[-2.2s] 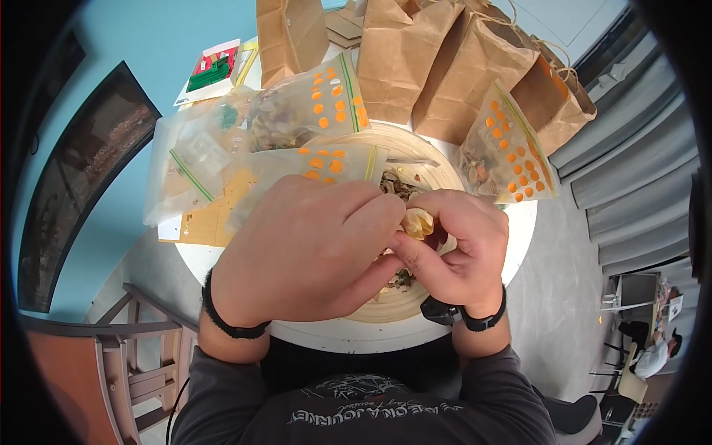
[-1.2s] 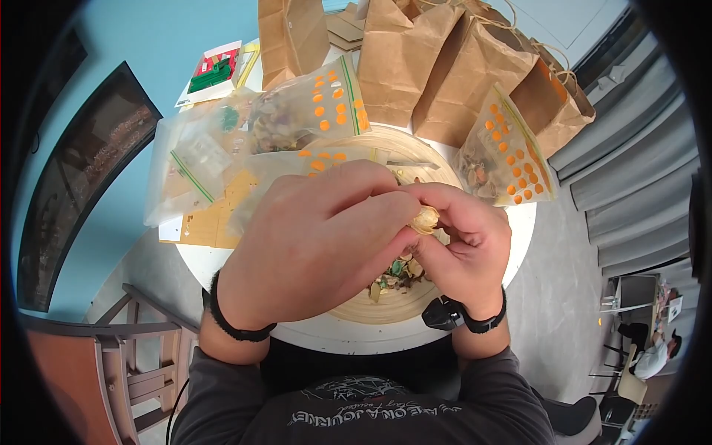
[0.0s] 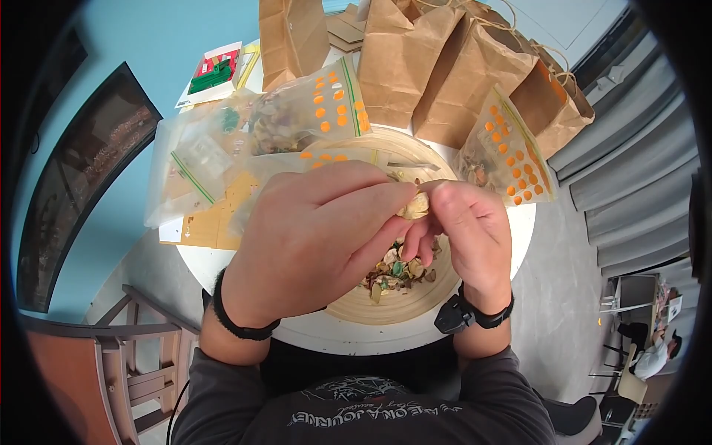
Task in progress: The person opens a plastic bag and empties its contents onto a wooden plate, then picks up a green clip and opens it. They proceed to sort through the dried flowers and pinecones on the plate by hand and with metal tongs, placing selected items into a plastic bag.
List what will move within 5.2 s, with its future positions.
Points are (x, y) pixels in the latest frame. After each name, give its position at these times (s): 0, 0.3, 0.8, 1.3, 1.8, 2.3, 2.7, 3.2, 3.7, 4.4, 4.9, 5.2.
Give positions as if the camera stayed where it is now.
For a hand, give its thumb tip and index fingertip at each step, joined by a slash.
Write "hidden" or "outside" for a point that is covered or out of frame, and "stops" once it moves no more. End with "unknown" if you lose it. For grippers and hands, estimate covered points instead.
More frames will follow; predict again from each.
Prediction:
clear zip bag with green seal and orange dots: (306, 166) (309, 169) (311, 174) (311, 175) (313, 166) (309, 166) (326, 162) (337, 184) (332, 187) (344, 204) (349, 186) (334, 173)
cream dried flower pod: (416, 206) (413, 214) (418, 226) (417, 228) (423, 194) (433, 204) hidden hidden hidden hidden hidden hidden
brown dried petal: hidden hidden hidden hidden hidden hidden hidden (408, 233) (408, 233) (415, 248) (408, 223) (380, 217)
left hand: (395, 222)/(408, 193) (396, 235)/(408, 200) (402, 246)/(416, 209) (400, 250)/(414, 210) (382, 231)/(352, 215) (343, 205)/(323, 218) (328, 193)/(303, 210) (321, 184)/(300, 206) (312, 183)/(313, 169) (324, 203)/(332, 178) (339, 213)/(344, 206) (349, 223)/(327, 223)
right hand: (436, 186)/(405, 204) (434, 192)/(405, 213) (436, 204)/(411, 239) (428, 207)/(409, 236) (421, 198)/(415, 193) (429, 218)/(437, 199) (403, 219)/(403, 217) (409, 332)/(408, 278) (435, 244)/(422, 234) (421, 238)/(418, 229) (413, 222)/(421, 211) (384, 221)/(391, 207)

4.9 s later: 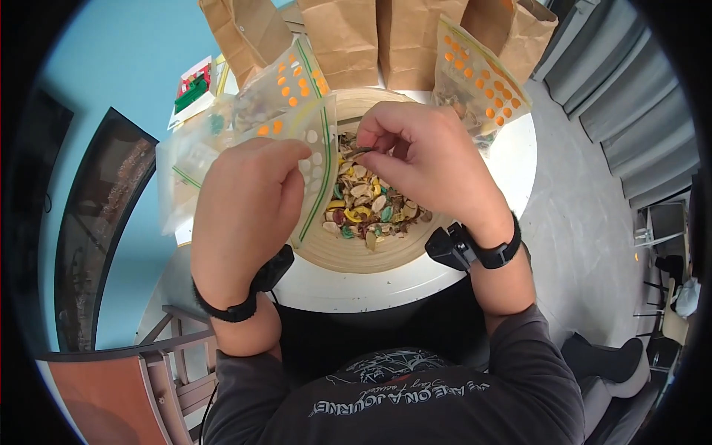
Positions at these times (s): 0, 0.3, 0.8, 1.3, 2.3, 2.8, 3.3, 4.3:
clear zip bag with green seal and orange dots: (298, 138) (282, 131) (275, 136) (279, 137) (281, 130) (271, 137) (290, 136) (275, 148)
brown dried petal: (358, 155) (327, 154) (306, 166) (319, 153) (308, 163) hidden hidden hidden
left hand: (294, 163)/(299, 156) (306, 170)/(287, 175) (284, 170)/(278, 170) (292, 168)/(273, 179) (292, 168)/(289, 156) (263, 152)/(261, 146) (281, 160)/(278, 157) (266, 165)/(255, 175)
right hand: (369, 155)/(374, 143) (339, 160)/(340, 145) (321, 166)/(322, 150) (337, 156)/(336, 141) (331, 175)/(336, 165) (366, 188)/(358, 182) (357, 172)/(362, 165) (356, 194)/(352, 189)

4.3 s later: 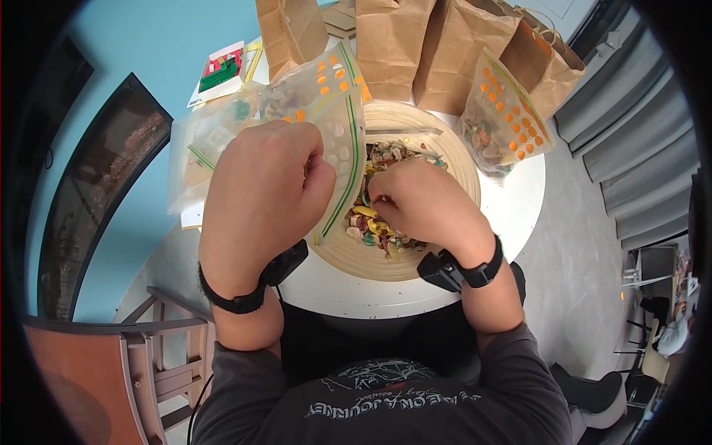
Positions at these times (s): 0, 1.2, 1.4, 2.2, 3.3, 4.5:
clear zip bag with green seal and orange dots: (329, 145) (325, 150) (326, 150) (332, 148) (322, 143) (322, 128)
left hand: (318, 160)/(302, 167) (310, 162)/(293, 170) (303, 162)/(297, 161) (310, 164)/(300, 164) (300, 162)/(291, 160) (312, 138)/(296, 150)
right hand: (384, 203)/(380, 198) (366, 229)/(359, 220) (365, 223)/(355, 217) (395, 150)/(393, 138) (395, 148)/(390, 134) (374, 203)/(373, 202)

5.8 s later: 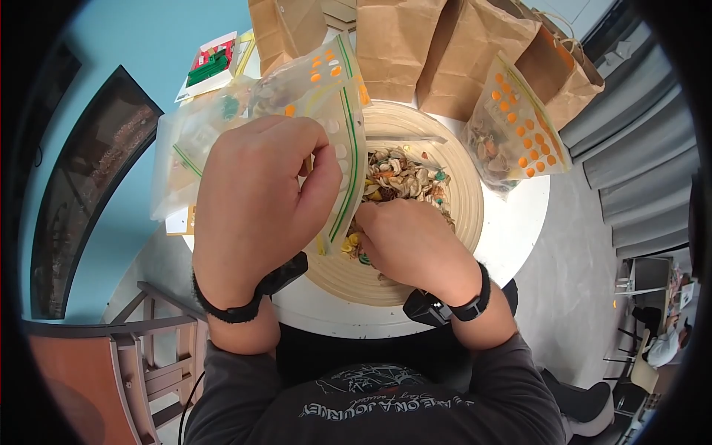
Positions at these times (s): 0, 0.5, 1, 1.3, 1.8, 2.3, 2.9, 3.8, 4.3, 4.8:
small yellow dried petal: hidden (348, 240) (348, 240) (348, 240) (348, 240) (348, 240) (352, 241) (357, 243) (440, 150) hidden
left hand: (322, 153)/(306, 162) (315, 150)/(308, 148) (317, 151)/(310, 150) (314, 148)/(305, 148) (314, 149)/(304, 149) (310, 144)/(294, 152) (308, 142)/(297, 150) (311, 146)/(297, 155) (309, 143)/(298, 147) (309, 144)/(299, 149)
right hand: (366, 234)/(371, 229) (374, 221)/(368, 212) (372, 226)/(380, 226) (371, 212)/(379, 208) (410, 158)/(415, 152) (368, 223)/(361, 214) (367, 245)/(360, 245) (372, 242)/(369, 238) (431, 168)/(444, 154) (388, 215)/(387, 206)

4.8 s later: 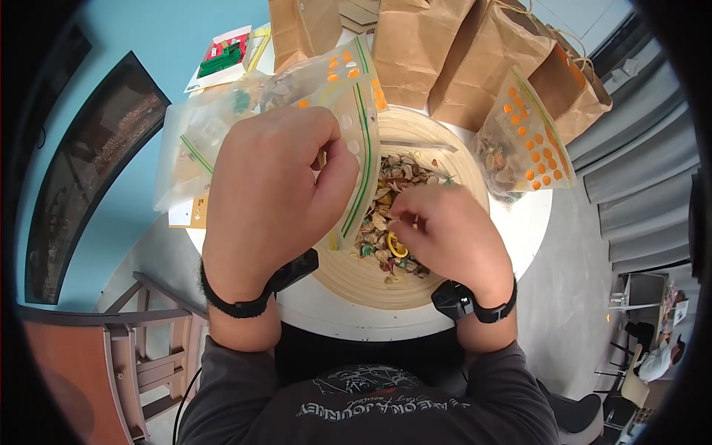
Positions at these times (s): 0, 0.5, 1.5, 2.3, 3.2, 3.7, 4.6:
curled yellow dried peel: (396, 246) (390, 244) (379, 243) (379, 250) hidden hidden hidden
left hand: (333, 144)/(322, 148) (334, 145)/(325, 151) (343, 153)/(334, 156) (353, 159)/(340, 165) (359, 162)/(346, 169) (365, 164)/(349, 170) (375, 180)/(367, 178)
right hand: (401, 220)/(400, 211) (407, 241)/(403, 235) (398, 242)/(398, 239) (391, 242)/(395, 240) (387, 243)/(392, 239) (386, 243)/(392, 238) (387, 254)/(391, 242)

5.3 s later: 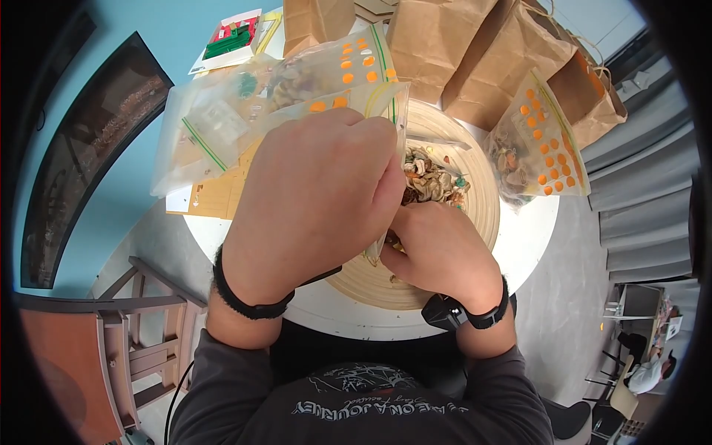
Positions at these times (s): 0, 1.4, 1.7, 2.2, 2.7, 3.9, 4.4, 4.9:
clear zip bag with green seal and orange dots: (369, 107) (367, 96) (367, 96) (371, 102) (374, 100) (389, 130) stops
left hand: (383, 155)/(365, 162) (367, 139)/(352, 151) (368, 139)/(351, 153) (373, 144)/(353, 156) (373, 144)/(354, 155) (375, 151)/(351, 158) stops
right hand: (394, 248)/(396, 234) (421, 235)/(413, 221) (419, 218)/(418, 209) (399, 195)/(400, 187) (400, 194)/(397, 176) (384, 227)/(390, 221) stops

